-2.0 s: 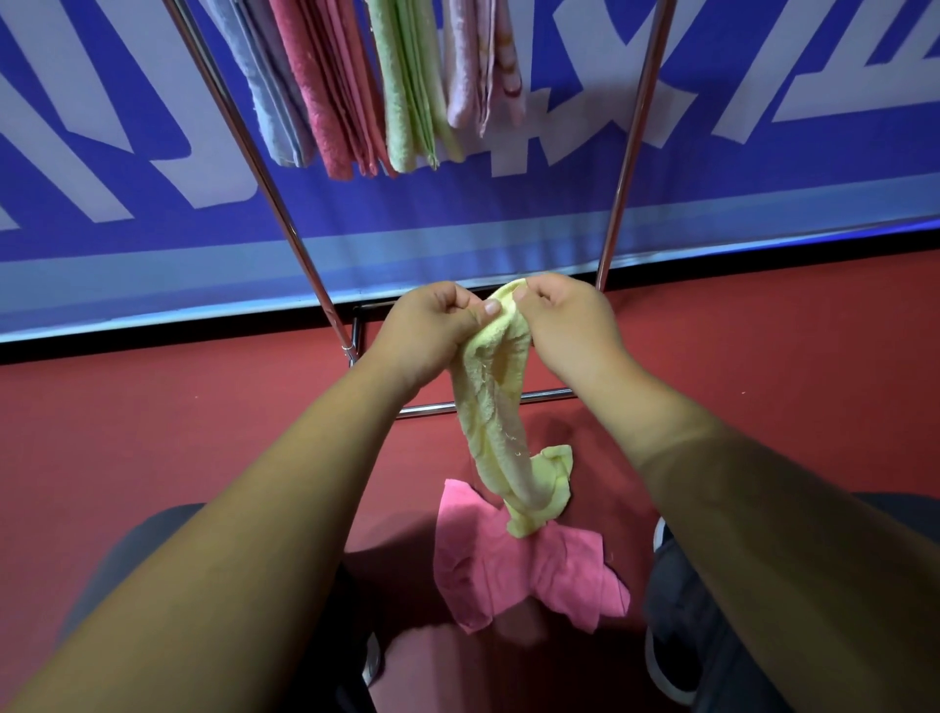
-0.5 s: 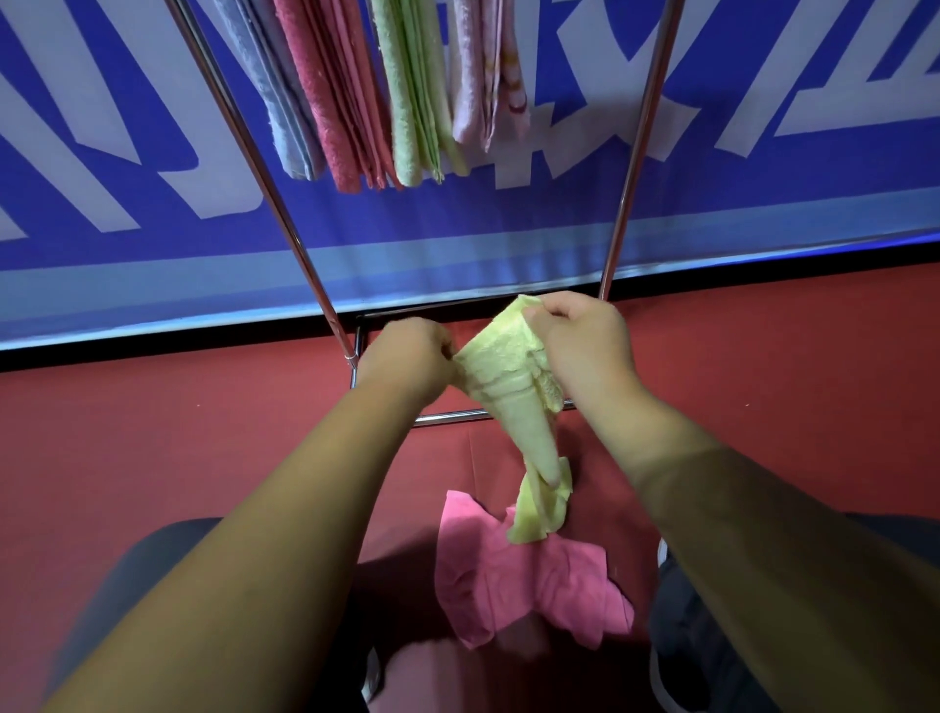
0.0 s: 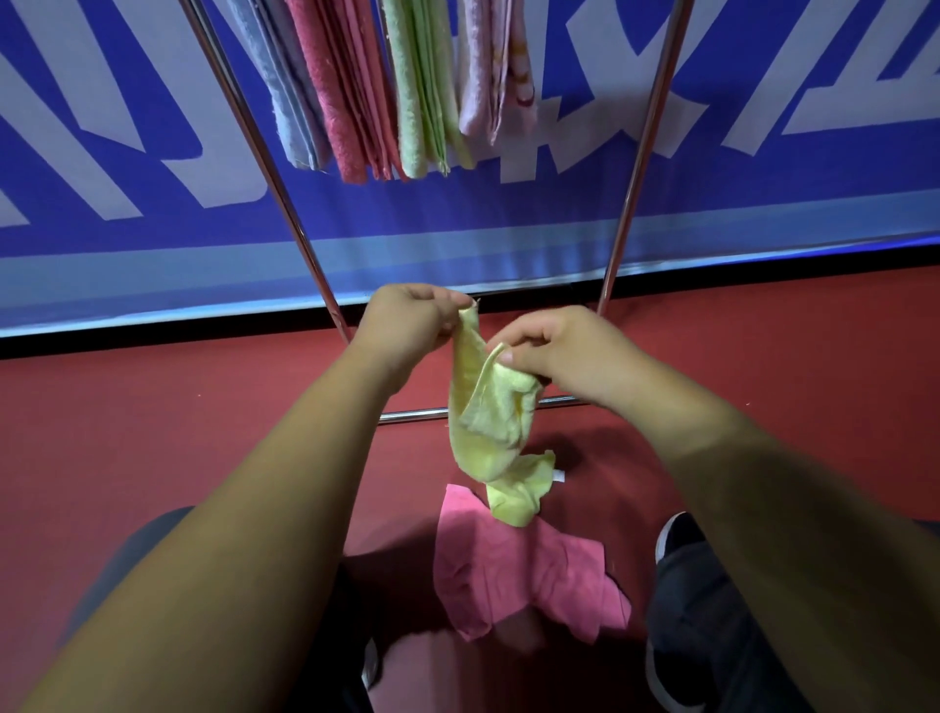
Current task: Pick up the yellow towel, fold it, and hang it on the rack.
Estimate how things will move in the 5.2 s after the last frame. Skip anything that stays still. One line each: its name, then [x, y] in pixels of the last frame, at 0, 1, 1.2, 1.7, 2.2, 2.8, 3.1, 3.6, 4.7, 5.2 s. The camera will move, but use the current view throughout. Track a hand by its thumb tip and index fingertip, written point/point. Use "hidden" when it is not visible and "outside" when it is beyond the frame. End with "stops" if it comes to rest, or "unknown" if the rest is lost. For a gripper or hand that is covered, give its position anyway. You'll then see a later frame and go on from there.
yellow towel: [495, 419] [519, 415] [523, 407] [523, 395] [520, 390] [527, 319] [536, 280] [517, 314] [512, 327] [521, 288]
left hand: [460, 317]/[469, 313] [496, 336]/[497, 314] [467, 342]/[473, 328] [455, 366]/[469, 375] [439, 332]/[435, 335] [428, 219]/[440, 212] [402, 152]/[420, 136] [393, 178]/[410, 161] [413, 196]/[424, 196] [430, 206]/[444, 200]
right hand: [502, 358]/[490, 352] [520, 317]/[524, 313] [527, 305]/[535, 301] [538, 295]/[545, 290] [565, 295]/[566, 275] [609, 210]/[604, 191] [653, 127]/[639, 116] [633, 153]/[616, 139] [602, 180]/[590, 174] [593, 176]/[585, 169]

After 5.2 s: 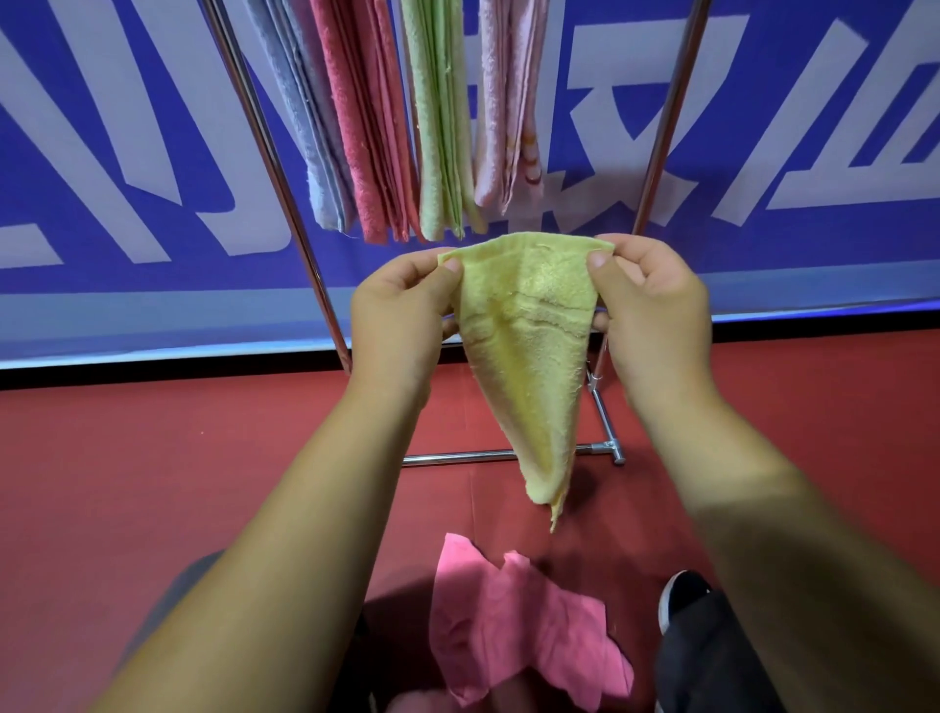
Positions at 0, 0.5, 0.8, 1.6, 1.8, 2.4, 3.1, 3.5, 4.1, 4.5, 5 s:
yellow towel: [532, 350] [546, 386] [543, 424] [535, 387] [539, 389] [545, 372] [504, 410] [577, 393] [562, 397] [504, 395] [546, 406]
left hand: [451, 274]/[464, 269] [514, 285]/[522, 278] [531, 303]/[548, 274] [501, 308]/[486, 260] [508, 303]/[503, 275] [519, 264]/[523, 270] [425, 267]/[440, 277] [553, 343]/[559, 367] [556, 320]/[550, 316] [479, 302]/[490, 307] [525, 313]/[538, 332]
right hand: [598, 256]/[590, 249] [555, 277]/[554, 272] [552, 281]/[549, 273] [568, 274]/[558, 270] [574, 274]/[561, 266] [597, 258]/[587, 247] [513, 329]/[515, 339] [582, 306]/[586, 316] [616, 269]/[595, 311] [537, 332]/[531, 331] [564, 338]/[551, 324]

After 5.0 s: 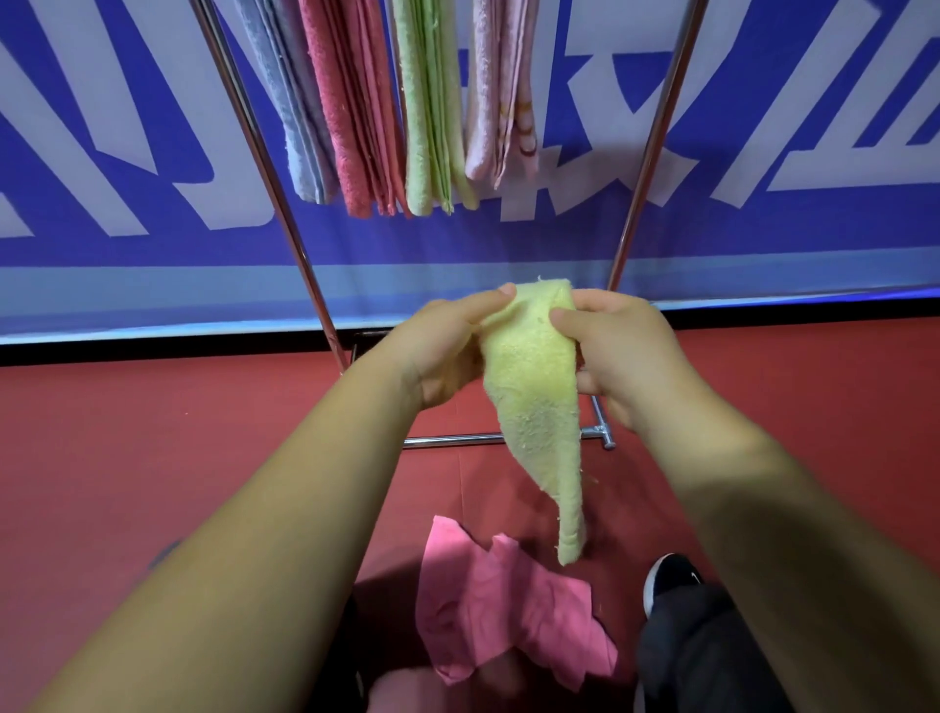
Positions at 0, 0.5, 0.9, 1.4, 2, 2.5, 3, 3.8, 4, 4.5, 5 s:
yellow towel: [535, 390] [565, 393] [537, 388] [545, 385] [554, 336] [574, 364] [571, 357] [544, 396] [550, 377] [706, 64] outside
left hand: [514, 292]/[528, 312] [547, 316]/[544, 321] [516, 290]/[520, 294] [510, 287]/[504, 315] [588, 376]/[578, 345] [546, 381]/[552, 382] [532, 372]/[550, 370] [538, 282]/[535, 282] [545, 274]/[525, 259] outside outside
right hand: [554, 319]/[542, 304] [594, 311]/[588, 314] [579, 294]/[560, 299] [569, 305]/[567, 300] [573, 281]/[574, 280] [606, 283]/[619, 285] [643, 304]/[632, 268] [594, 335]/[590, 317] [610, 301]/[606, 296] outside outside

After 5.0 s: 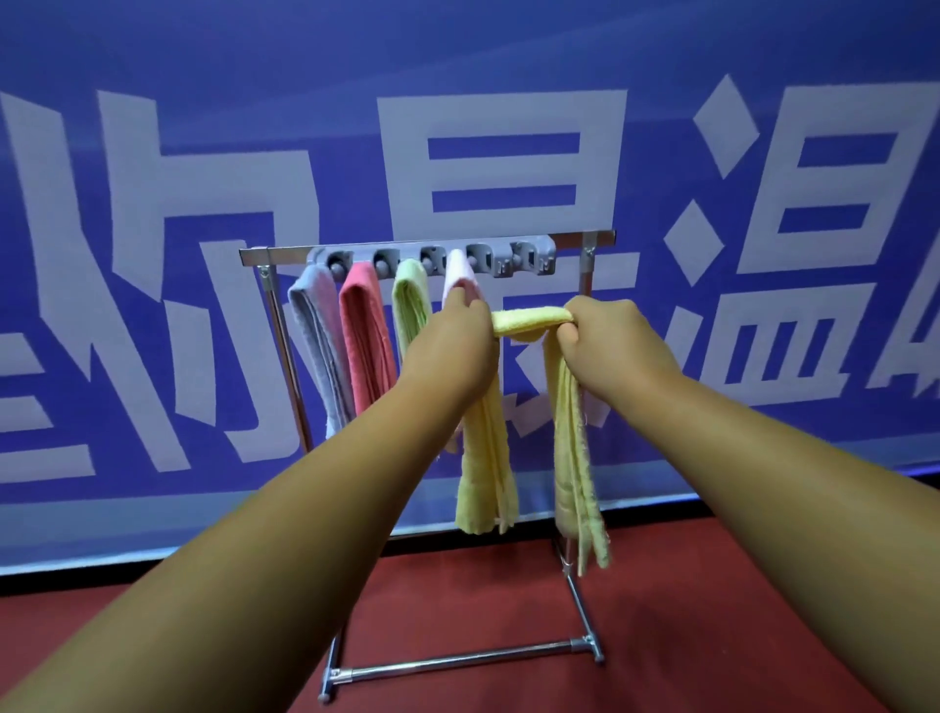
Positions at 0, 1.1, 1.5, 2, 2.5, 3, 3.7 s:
yellow towel: [558, 382] [529, 305] [522, 337] [511, 348] [513, 332] [514, 335] [511, 341]
left hand: [473, 336]/[476, 326] [487, 246]/[481, 228] [488, 297]/[486, 302] [500, 274]/[498, 284] [505, 344]/[503, 349] [503, 356]/[504, 366] [492, 347]/[494, 360]
right hand: [569, 319]/[567, 332] [537, 227]/[539, 233] [533, 276]/[530, 281] [521, 293]/[518, 291] [523, 343]/[516, 345] [520, 349]/[517, 349] [540, 341]/[525, 336]

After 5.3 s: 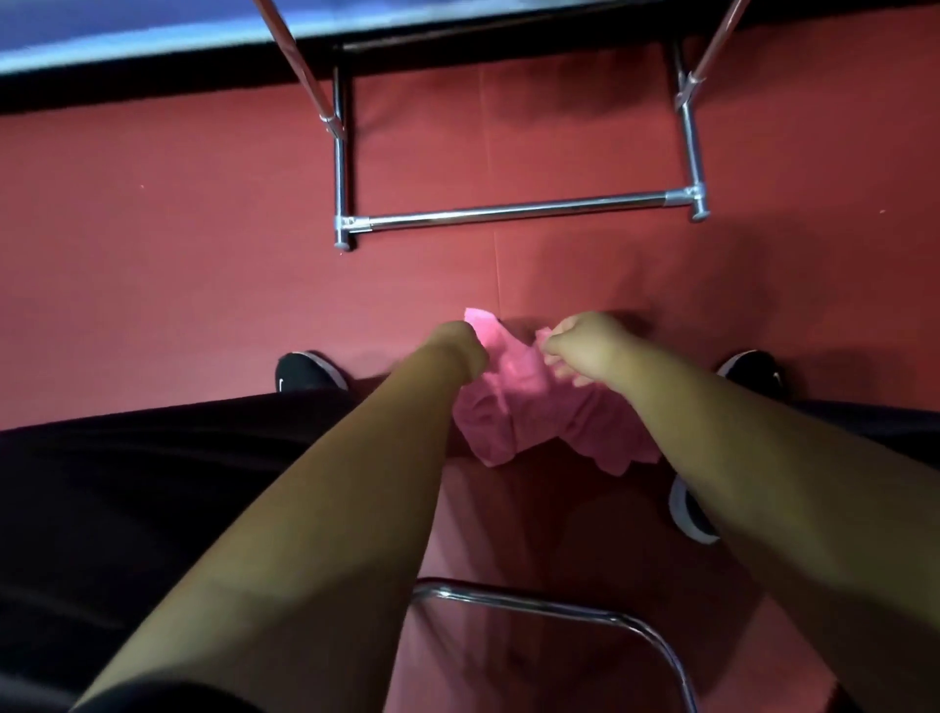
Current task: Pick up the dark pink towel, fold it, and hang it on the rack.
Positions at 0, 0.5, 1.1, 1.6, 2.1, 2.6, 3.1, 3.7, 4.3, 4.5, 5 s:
dark pink towel: [543, 403] [522, 399] [528, 398] [547, 372] [542, 403] [562, 388] [540, 330] [560, 307] [499, 212] [480, 191] [570, 192]
right hand: [548, 344]/[541, 350] [530, 371]/[531, 377] [540, 369]/[538, 374] [547, 301]/[543, 282] [596, 231]/[625, 90] [661, 126]/[677, 130] outside [564, 77]/[591, 72] [662, 181]/[666, 189] [682, 105]/[692, 125] outside

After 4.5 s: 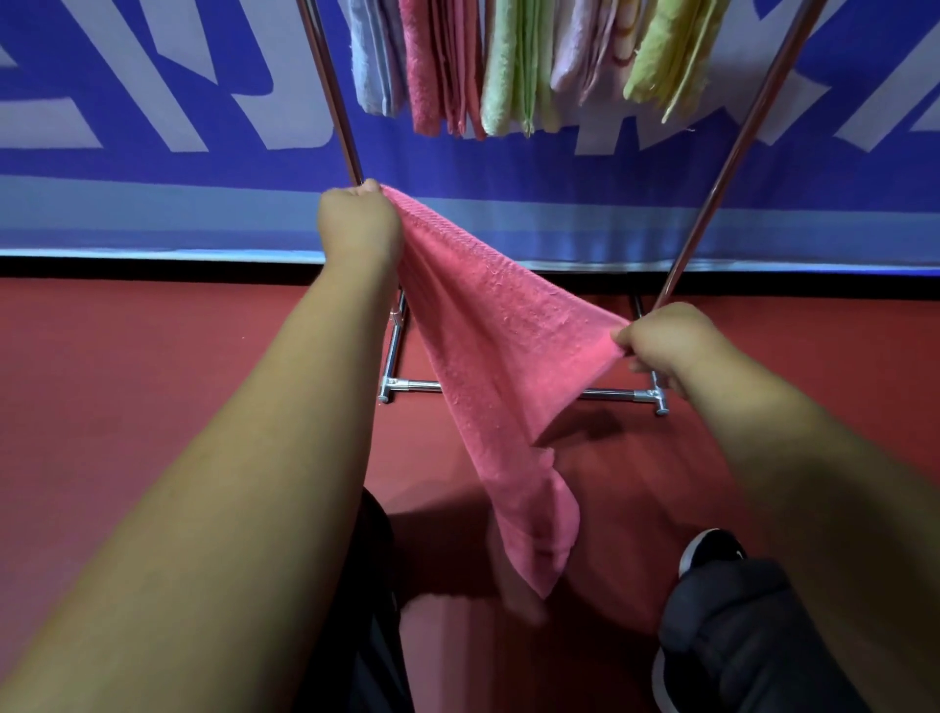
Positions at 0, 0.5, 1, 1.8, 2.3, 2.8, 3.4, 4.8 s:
dark pink towel: [502, 368] [544, 373] [585, 406] [574, 415] [564, 363] [622, 245] [625, 167] [578, 300]
left hand: [393, 203]/[389, 204] [451, 224]/[455, 226] [557, 284]/[559, 289] [530, 298]/[579, 288] [543, 301]/[536, 294] [540, 42]/[549, 22] outside [500, 68]/[511, 85]
right hand: [616, 340]/[622, 350] [628, 257]/[623, 282] [577, 270]/[576, 285] [582, 282]/[590, 286] [604, 218]/[594, 228] outside outside [771, 51]/[732, 81]

